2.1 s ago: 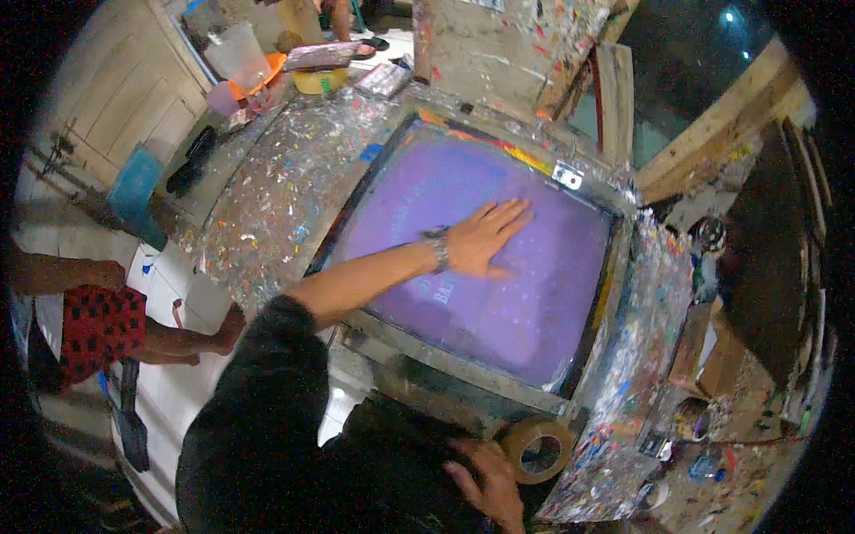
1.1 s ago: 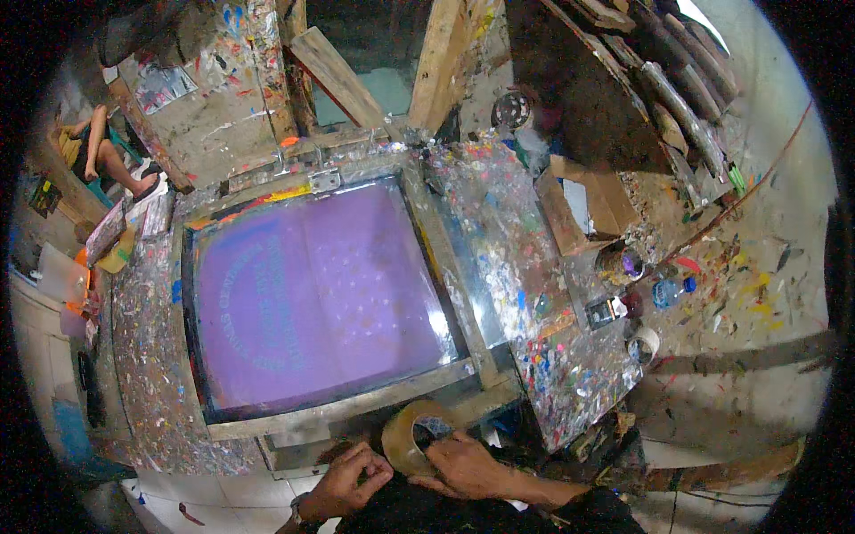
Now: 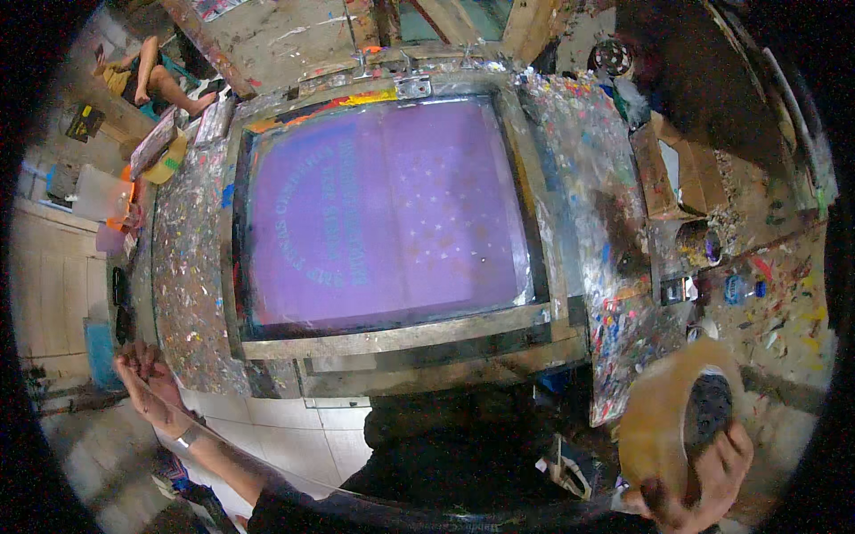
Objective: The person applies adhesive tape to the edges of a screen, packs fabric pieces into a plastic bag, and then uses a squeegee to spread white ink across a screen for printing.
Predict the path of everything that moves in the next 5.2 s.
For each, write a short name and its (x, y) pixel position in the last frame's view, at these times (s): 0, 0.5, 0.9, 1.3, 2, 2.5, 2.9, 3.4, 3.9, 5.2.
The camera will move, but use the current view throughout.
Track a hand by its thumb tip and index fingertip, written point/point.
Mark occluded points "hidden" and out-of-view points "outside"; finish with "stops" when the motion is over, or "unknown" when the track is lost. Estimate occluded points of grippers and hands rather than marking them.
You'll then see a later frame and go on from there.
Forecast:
roll of tan packing tape: (681, 421) (602, 354) (525, 372) (528, 368) (528, 368) (528, 368) (528, 368) (528, 368) (528, 368) (484, 381)
strip of clear tape: (374, 507) (330, 425) (303, 356) (288, 307) (362, 228) (371, 229) (372, 225) (374, 222) hidden hidden
left hand: (123, 364)/(125, 359) (119, 353)/(123, 348) (106, 404)/(99, 396) (153, 236)/(155, 228) (353, 123)/(347, 117) (353, 123)/(348, 117) (373, 201)/(344, 157) (378, 319)/(366, 282) (369, 138)/(344, 111) (442, 397)/(454, 354)
right hand: (658, 471)/(692, 419) (582, 432)/(564, 409) (476, 425)/(507, 383) (406, 381)/(402, 366) (360, 383)/(364, 331) (387, 350)/(369, 330) (388, 345)/(368, 326) (392, 373)/(339, 368) (489, 392)/(486, 370) (477, 427)/(485, 399)

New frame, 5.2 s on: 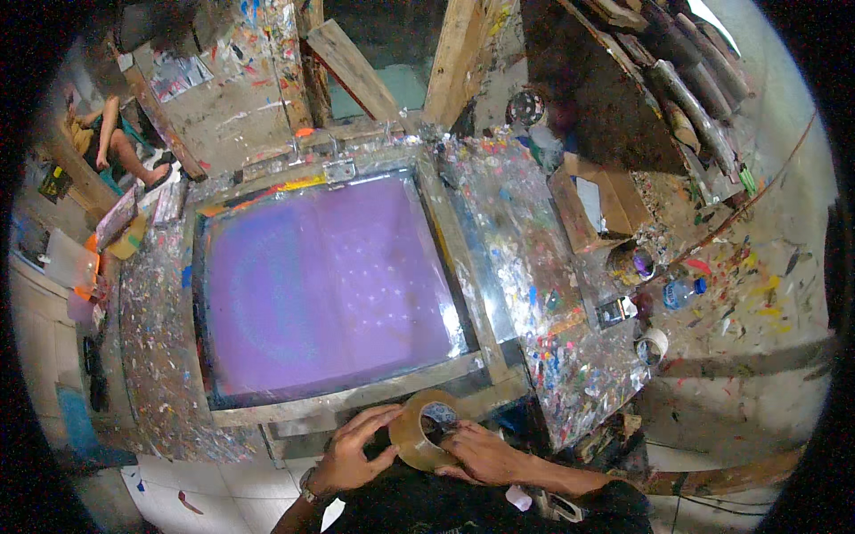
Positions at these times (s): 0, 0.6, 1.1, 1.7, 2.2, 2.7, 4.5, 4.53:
roll of tan packing tape: (430, 429) (433, 440) (434, 434) (574, 429) (661, 415) (502, 401) (489, 401) (489, 401)
strip of clear tape: hidden hidden hidden (312, 473) outside hidden hidden hidden
left hand: (398, 448)/(400, 409) (389, 448)/(390, 434) (400, 447)/(397, 436) (86, 393)/(86, 376) (94, 368)/(95, 352) (103, 331)/(94, 304) (314, 397)/(300, 353) (316, 397)/(301, 353)
right hand: (437, 471)/(440, 446) (449, 482)/(447, 460) (445, 476)/(444, 455) (555, 462)/(547, 416) (599, 475)/(610, 457) (468, 444)/(493, 401) (313, 477)/(297, 425) (318, 477)/(300, 428)

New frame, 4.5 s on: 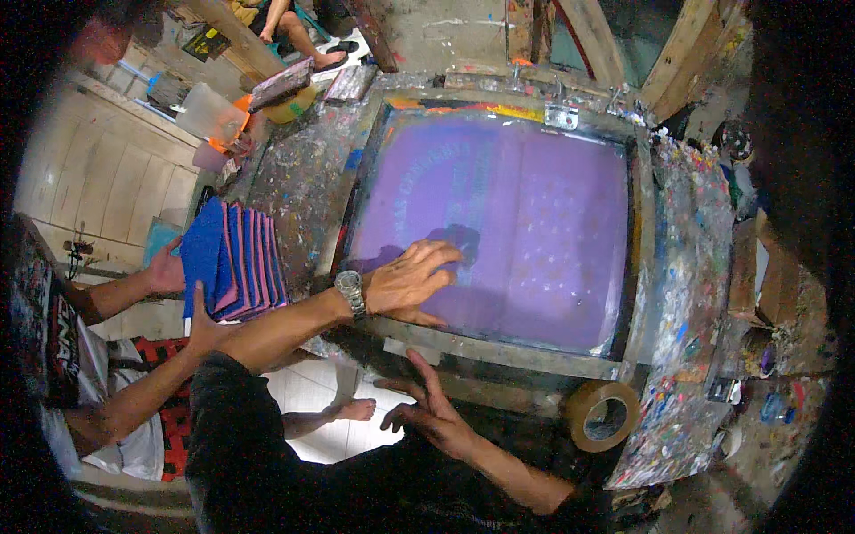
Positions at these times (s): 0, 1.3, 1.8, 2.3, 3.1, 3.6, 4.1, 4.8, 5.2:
roll of tan packing tape: (601, 415) (598, 408) (536, 452) (683, 488) (637, 424) (587, 426) stops
strip of clear tape: hidden hidden hidden (415, 497) hidden hidden (524, 328) (522, 369) (519, 379)
left hand: (442, 328)/(449, 279) (574, 434)/(598, 385) (511, 416)/(520, 407) (164, 356)/(173, 355) (238, 325)/(230, 312) (289, 307)/(277, 255) (414, 305)/(406, 301) (488, 405)/(477, 393) (416, 397)/(394, 388)
right hand: (405, 409)/(411, 352) (600, 424)/(616, 404) (545, 467)/(553, 437) (617, 525)/(649, 486) (602, 457)/(606, 439) (543, 458)/(569, 426) (619, 339)/(629, 329) (574, 342)/(569, 316) (614, 368)/(618, 354)

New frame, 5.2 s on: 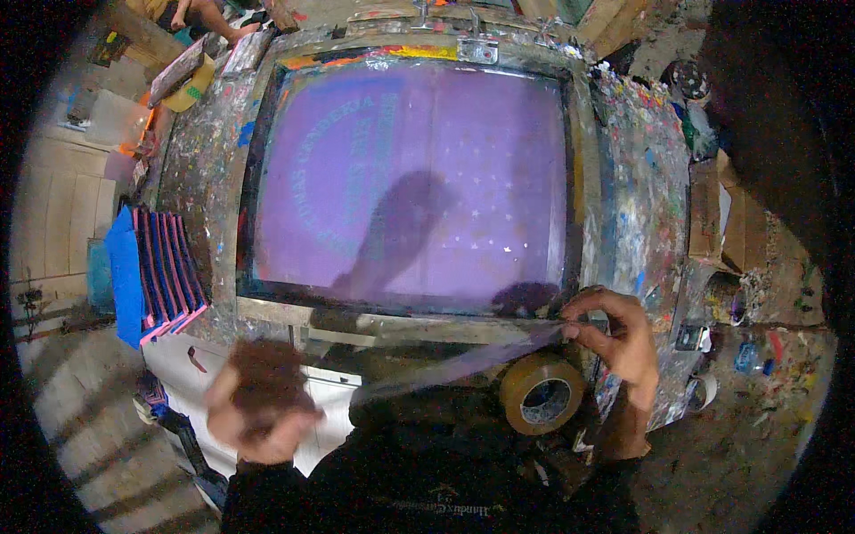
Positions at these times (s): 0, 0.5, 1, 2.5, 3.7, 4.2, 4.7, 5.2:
roll of tan packing tape: (541, 392) (541, 392) (541, 392) (541, 392) (540, 391) (592, 468) outside (715, 499)
strip of clear tape: (448, 366) (455, 308) (462, 293) (474, 303) hidden hidden hidden hidden
left hand: (325, 407)/(299, 400) (329, 288)/(319, 290) (369, 282)/(356, 291) (439, 361)/(423, 316) (483, 393)/(488, 374) (207, 370)/(198, 348) (153, 391)/(149, 379) (168, 364)/(163, 351)
right hand: (566, 333)/(569, 316) (575, 310)/(579, 301) (569, 291)/(570, 285) (515, 362)/(545, 310) (531, 435)/(543, 407) (567, 506)/(586, 447) outside (648, 526)/outside

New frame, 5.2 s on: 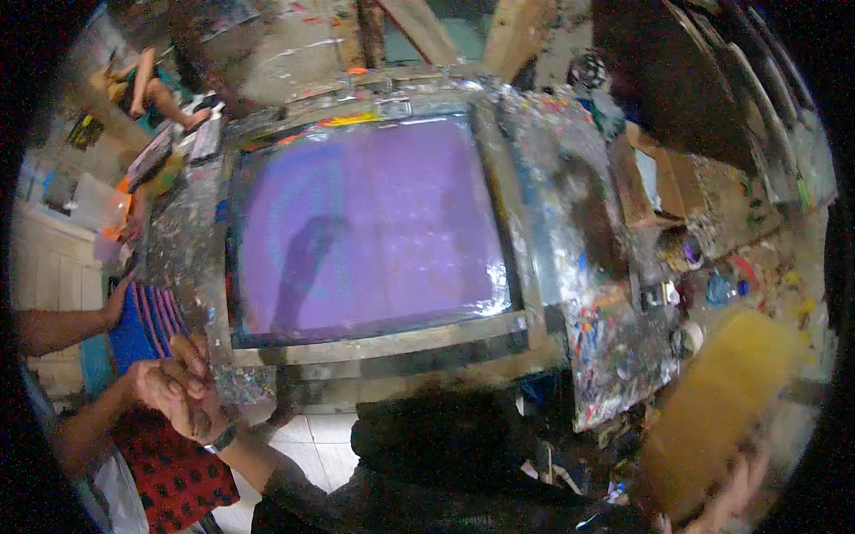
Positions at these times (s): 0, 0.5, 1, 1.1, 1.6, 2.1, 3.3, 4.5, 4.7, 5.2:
roll of tan packing tape: (719, 411) (512, 381) (509, 382) (509, 382) (509, 382) (509, 382) (509, 382) (473, 435) (451, 428) (453, 423)
left hand: (180, 395)/(174, 387) (171, 372)/(147, 327) (301, 183)/(299, 173) (324, 160)/(315, 149) (342, 167)/(326, 146) (370, 174)/(368, 155) unknown
right hand: (658, 464)/(652, 468) (493, 426)/(491, 400) (496, 163)/(513, 133) (483, 140)/(498, 112) (480, 139)/(488, 103) (464, 149)/(466, 138) (390, 153)/(399, 124) (480, 460)/(487, 428) (479, 457)/(479, 425) (506, 424)/(489, 409)

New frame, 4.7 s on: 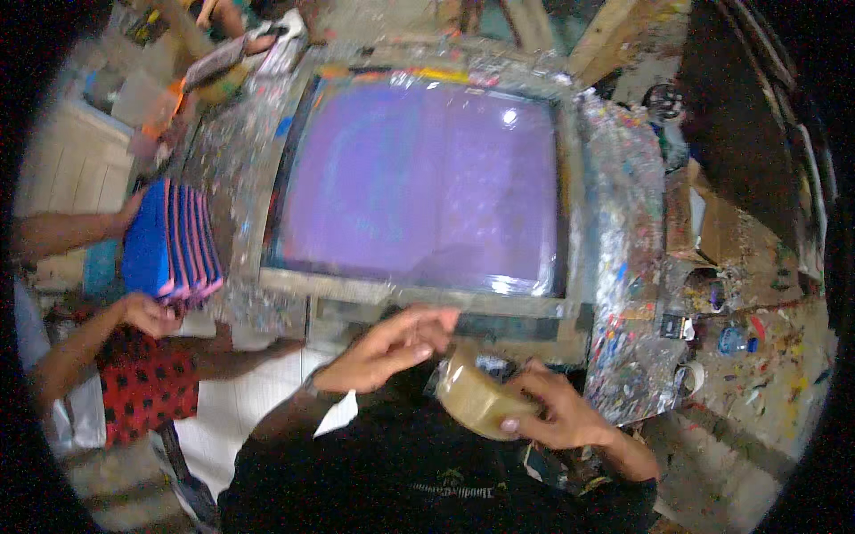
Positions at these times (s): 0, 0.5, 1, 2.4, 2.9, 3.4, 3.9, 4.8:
roll of tan packing tape: (485, 395) (492, 390) (511, 385) (703, 418) (524, 360) stops
left hand: (432, 358)/(455, 331) (455, 372)/(463, 364) (444, 393)/(444, 388) (106, 346)/(100, 331) (154, 291)/(138, 254) (370, 115)/(363, 99) (410, 115)/(408, 97) (349, 186)/(288, 158)
right hand: (504, 429)/(506, 398) (537, 400)/(516, 385) (529, 407)/(532, 377) (639, 461)/(651, 447) (503, 402)/(503, 379) (575, 138)/(596, 116) (539, 125)/(545, 101) (536, 121)/(559, 103)

